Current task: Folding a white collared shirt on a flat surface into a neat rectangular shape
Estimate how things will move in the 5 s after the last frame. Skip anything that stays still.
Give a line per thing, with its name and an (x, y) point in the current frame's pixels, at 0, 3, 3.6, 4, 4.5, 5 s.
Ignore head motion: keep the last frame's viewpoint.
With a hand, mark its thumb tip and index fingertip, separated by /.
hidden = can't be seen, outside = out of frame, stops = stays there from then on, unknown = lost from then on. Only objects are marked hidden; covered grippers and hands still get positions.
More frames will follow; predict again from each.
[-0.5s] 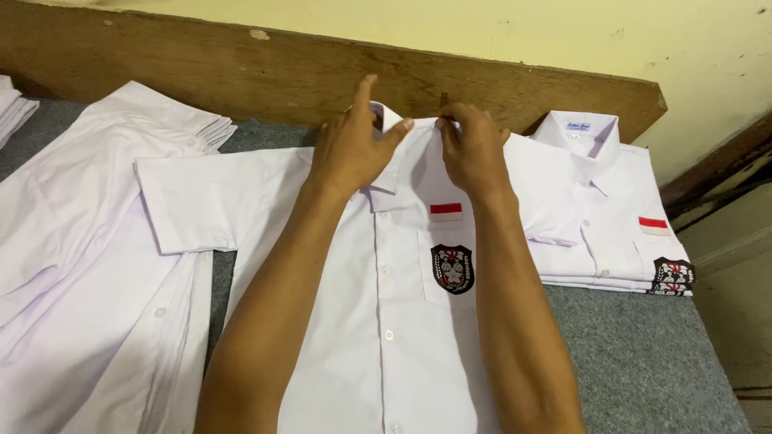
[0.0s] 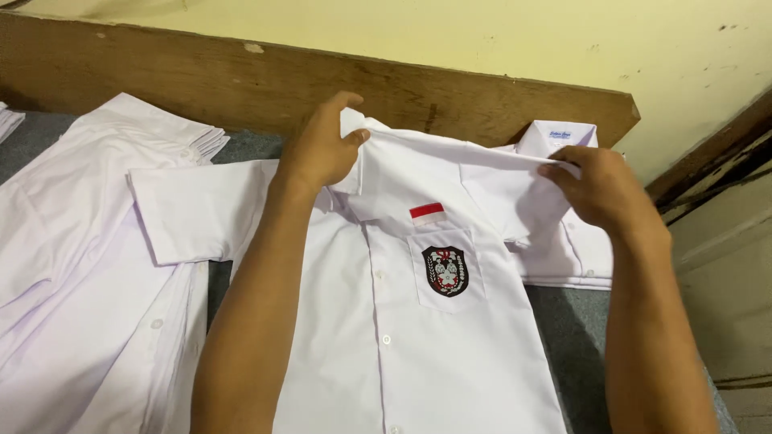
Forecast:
white short-sleeved collared shirt: (392, 307) (427, 312) (429, 299) (435, 283) stops
left hand: (363, 133)/(361, 104) outside/(170, 399) (299, 153)/(271, 158) (278, 123)/(270, 137) (300, 113)/(299, 117) (294, 125)/(293, 117)
right hand: (544, 167)/(548, 174) outside/(621, 389) (575, 180)/(589, 198) (602, 180)/(609, 203) (596, 161)/(592, 181) (593, 170)/(599, 173)

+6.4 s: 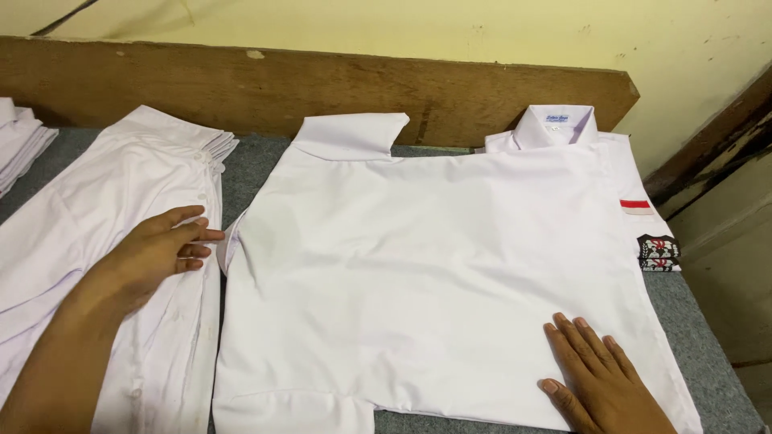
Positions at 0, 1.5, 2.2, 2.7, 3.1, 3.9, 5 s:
left hand: (200, 224)/(204, 209) (227, 207)/(223, 198) (374, 412)/(386, 379) (328, 422)/(345, 405) (402, 383)/(426, 343) (396, 353)/(388, 295) (427, 382)/(427, 322)
right hand: (544, 385)/(547, 325) (542, 384)/(547, 325) (473, 433)/(471, 360) (569, 417)/(570, 344) (453, 373)/(464, 307) (492, 350)/(502, 290) (448, 380)/(460, 314)

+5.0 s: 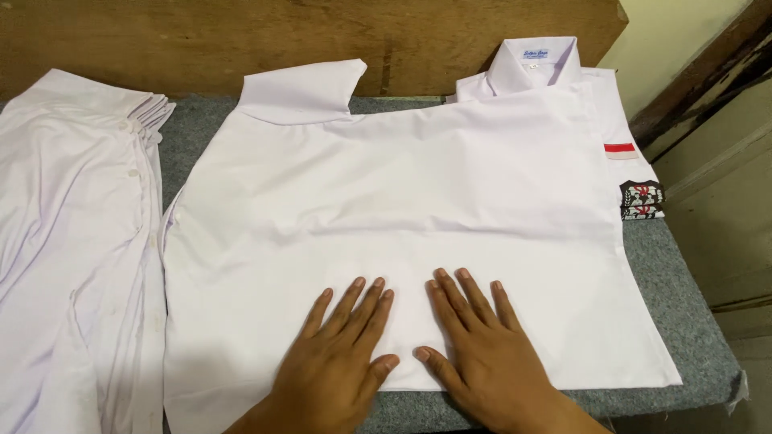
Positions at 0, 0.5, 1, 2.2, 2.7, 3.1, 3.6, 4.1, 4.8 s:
left hand: (395, 358)/(393, 295) (269, 386)/(265, 326) (394, 203)/(393, 165) (318, 126)/(293, 108) (296, 125)/(256, 110) (299, 124)/(257, 110) (383, 146)/(359, 119) (372, 143)/(350, 111) (351, 134)/(324, 113)
right hand: (418, 353)/(429, 284) (552, 354)/(571, 291) (419, 235)/(433, 189) (466, 131)/(482, 108) (466, 131)/(484, 108) (465, 133)/(484, 109) (472, 139)/(489, 113) (523, 124)/(555, 81) (496, 123)/(524, 93)

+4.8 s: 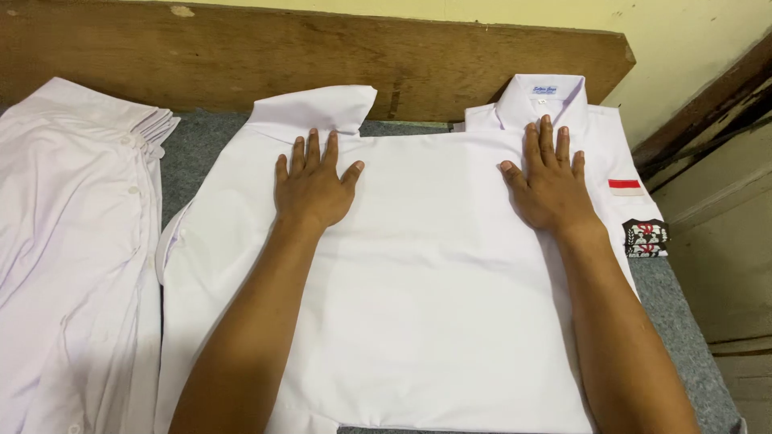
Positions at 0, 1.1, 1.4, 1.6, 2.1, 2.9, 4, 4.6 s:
left hand: (358, 162)/(331, 138) (419, 198)/(402, 170) (334, 183)/(318, 160) (333, 180)/(315, 156) (295, 185)/(276, 159) (300, 186)/(271, 163) (318, 147)/(286, 131) (263, 124)/(203, 77)
right hand: (503, 158)/(532, 128) (474, 213)/(496, 183) stops

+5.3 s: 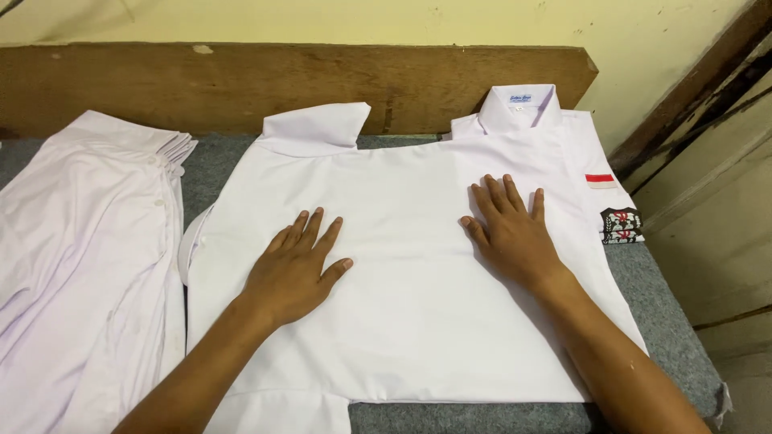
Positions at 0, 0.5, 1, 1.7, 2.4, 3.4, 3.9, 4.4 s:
left hand: (346, 261)/(338, 224) (342, 264)/(326, 224) (356, 400)/(348, 328) (322, 358)/(321, 292) (404, 363)/(400, 308) (320, 400)/(293, 318) (313, 400)/(283, 320) (305, 404)/(271, 323)
right hand: (462, 215)/(473, 188) (521, 242)/(527, 212) (487, 363)/(489, 304) (554, 355)/(568, 301) (406, 362)/(409, 293) (318, 361)/(324, 292) (407, 350)/(415, 288) (547, 345)/(565, 292)

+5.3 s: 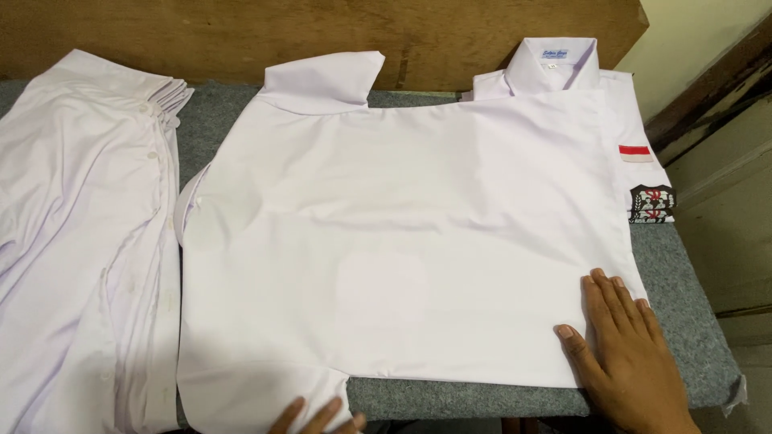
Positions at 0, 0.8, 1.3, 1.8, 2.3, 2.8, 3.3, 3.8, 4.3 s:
white short-sleeved collared shirt: (413, 229) hidden hidden (414, 232) (415, 237) (415, 230) (417, 221) (419, 218) (421, 214)

